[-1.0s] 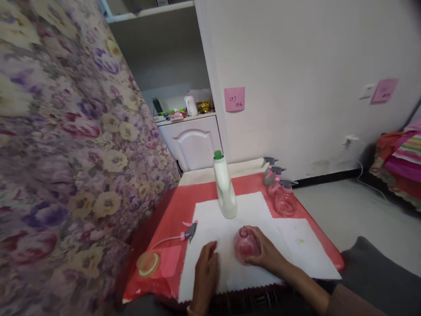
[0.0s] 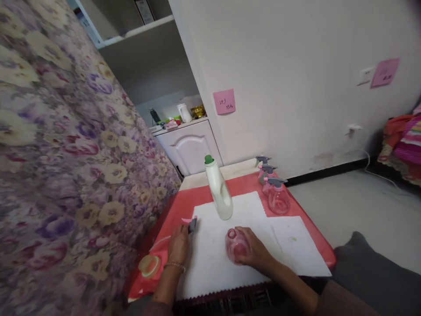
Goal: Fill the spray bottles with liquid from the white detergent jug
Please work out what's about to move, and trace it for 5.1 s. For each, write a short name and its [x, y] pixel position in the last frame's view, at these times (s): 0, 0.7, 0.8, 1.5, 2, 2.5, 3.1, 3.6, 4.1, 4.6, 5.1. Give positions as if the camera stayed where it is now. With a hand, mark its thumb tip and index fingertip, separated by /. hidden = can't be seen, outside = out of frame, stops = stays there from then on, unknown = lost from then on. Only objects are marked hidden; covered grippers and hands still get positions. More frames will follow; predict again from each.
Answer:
translucent pink spray bottle body: [237, 246] [235, 244] [235, 245] [241, 246] [239, 245] [240, 245] [240, 245] [240, 247] [241, 253] stops
gray and pink trigger spray head: [192, 225] [197, 217] [197, 216] [231, 231] [229, 227] [226, 223] [221, 226] [228, 226] [227, 225] [221, 230] [221, 233]
left hand: [188, 233]/[192, 228] [206, 224]/[201, 216] [206, 224]/[200, 217] [237, 234]/[232, 232] [236, 233]/[233, 230] [237, 232]/[233, 228] [234, 236]/[233, 233] [236, 236]/[236, 235] [235, 240]/[235, 230] [236, 254]/[229, 236] [228, 279]/[227, 265]
right hand: [238, 261]/[236, 230] [237, 262]/[234, 230] [236, 262]/[234, 229] [237, 261]/[235, 230] [236, 263]/[235, 228] [237, 263]/[236, 225] [237, 261]/[237, 228] [238, 261]/[237, 227] [235, 242]/[228, 227] [237, 245]/[232, 229] [244, 244]/[241, 229]

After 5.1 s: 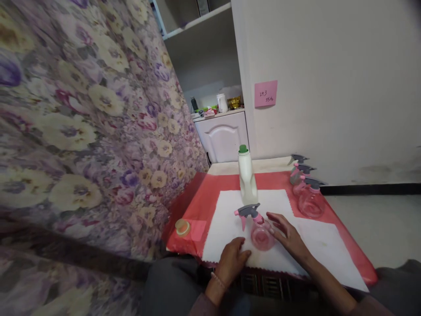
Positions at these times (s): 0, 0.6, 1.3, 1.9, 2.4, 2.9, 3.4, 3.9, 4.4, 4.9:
light green detergent cap: [182, 227] [198, 231] [217, 236] stops
white tissue with green stains: [197, 230] [197, 230] [197, 230] [197, 230] [197, 230] [189, 232] [151, 244] [167, 249] [211, 261] [236, 272]
right hand: [270, 228]/[267, 215] [252, 266]/[249, 265] [245, 278]/[242, 277] [194, 280]/[188, 272] [195, 245]/[194, 228] [198, 245]/[197, 229] [189, 270]/[181, 260] [186, 256]/[179, 253] [212, 248]/[214, 252] [246, 261]/[245, 253]

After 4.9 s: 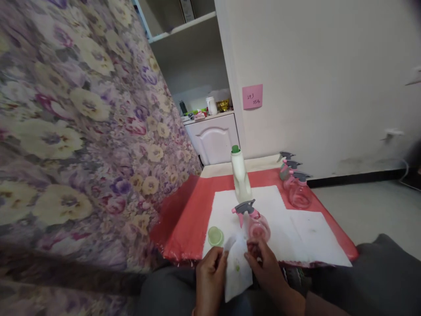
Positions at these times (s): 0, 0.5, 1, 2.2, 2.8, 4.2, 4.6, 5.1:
white tissue with green stains: [237, 268] [253, 278] [243, 283] [255, 269] [259, 276] [249, 256] [257, 253] [271, 257]
left hand: [228, 253]/[228, 262] [252, 268]/[254, 268] [179, 237]/[175, 232] [252, 250]/[251, 258] [252, 253]/[251, 261] [253, 264]/[252, 248] [272, 274]/[260, 247] [274, 277]/[268, 257]
right hand: [246, 255]/[245, 247] [248, 255]/[251, 261] [243, 260]/[246, 269] [252, 251]/[252, 254] [251, 253]/[253, 256] unknown

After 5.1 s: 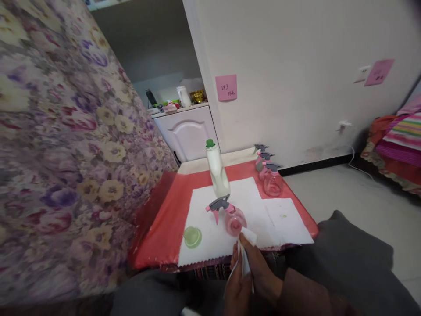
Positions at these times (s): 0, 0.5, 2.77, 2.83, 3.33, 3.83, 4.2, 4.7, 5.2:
white tissue with green stains: [245, 255] [242, 262] [249, 266] [251, 266] [249, 261] [253, 261] [258, 260] [250, 265] [246, 263]
left hand: [248, 273]/[244, 252] [266, 280]/[259, 257] [250, 264]/[256, 261] [256, 270]/[261, 268] [246, 281]/[250, 276] [261, 290]/[263, 273] [236, 267]/[232, 249] [236, 251]/[236, 254] [228, 246]/[229, 253]
right hand: [240, 233]/[236, 250] [248, 230]/[245, 243] unknown

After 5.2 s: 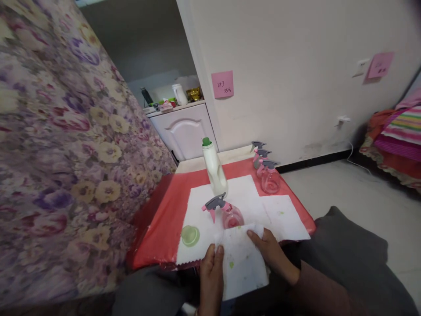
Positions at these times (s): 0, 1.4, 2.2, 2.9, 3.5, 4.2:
white tissue with green stains: [242, 261] [315, 187] [265, 199] [276, 204] [272, 199] [272, 199]
white paper sheet with a green spot: [284, 217] [284, 217] [284, 217] [284, 217] [270, 216] [268, 206]
left hand: [224, 244]/[225, 251] [263, 227]/[267, 236] [245, 224]/[246, 227] [247, 225]/[249, 228] [246, 226]/[248, 229] [243, 225]/[246, 229]
right hand: [248, 230]/[246, 238] [313, 194]/[308, 197] [274, 198]/[276, 207] [279, 197]/[280, 202] [279, 208]/[285, 203] [280, 207]/[283, 202]

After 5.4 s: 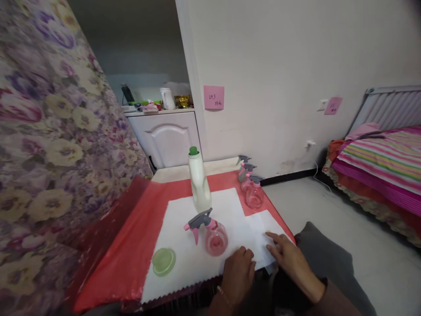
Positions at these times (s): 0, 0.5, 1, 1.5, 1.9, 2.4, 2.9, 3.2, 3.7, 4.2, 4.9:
white paper sheet with a green spot: [260, 237] [261, 240] [257, 237] [259, 233] [259, 230] [259, 228] [259, 230] [259, 229] [256, 228] [258, 233] [259, 228]
left hand: [250, 263]/[254, 262] [251, 269]/[255, 262] [242, 254]/[249, 259] [244, 257]/[249, 261] [243, 257]/[248, 260] [244, 257]/[249, 261] [245, 257]/[250, 262] [243, 257]/[248, 261] [239, 253]/[243, 257] [241, 255]/[244, 259] [245, 262]/[253, 263]
right hand: [270, 244]/[266, 233] [255, 221]/[250, 217] [247, 212]/[249, 208] [262, 235]/[257, 232] [265, 254]/[261, 257] [263, 249]/[261, 254] [268, 249]/[263, 247] [266, 254]/[262, 252] [264, 243]/[263, 248] [265, 259]/[264, 260] [260, 252]/[257, 255]

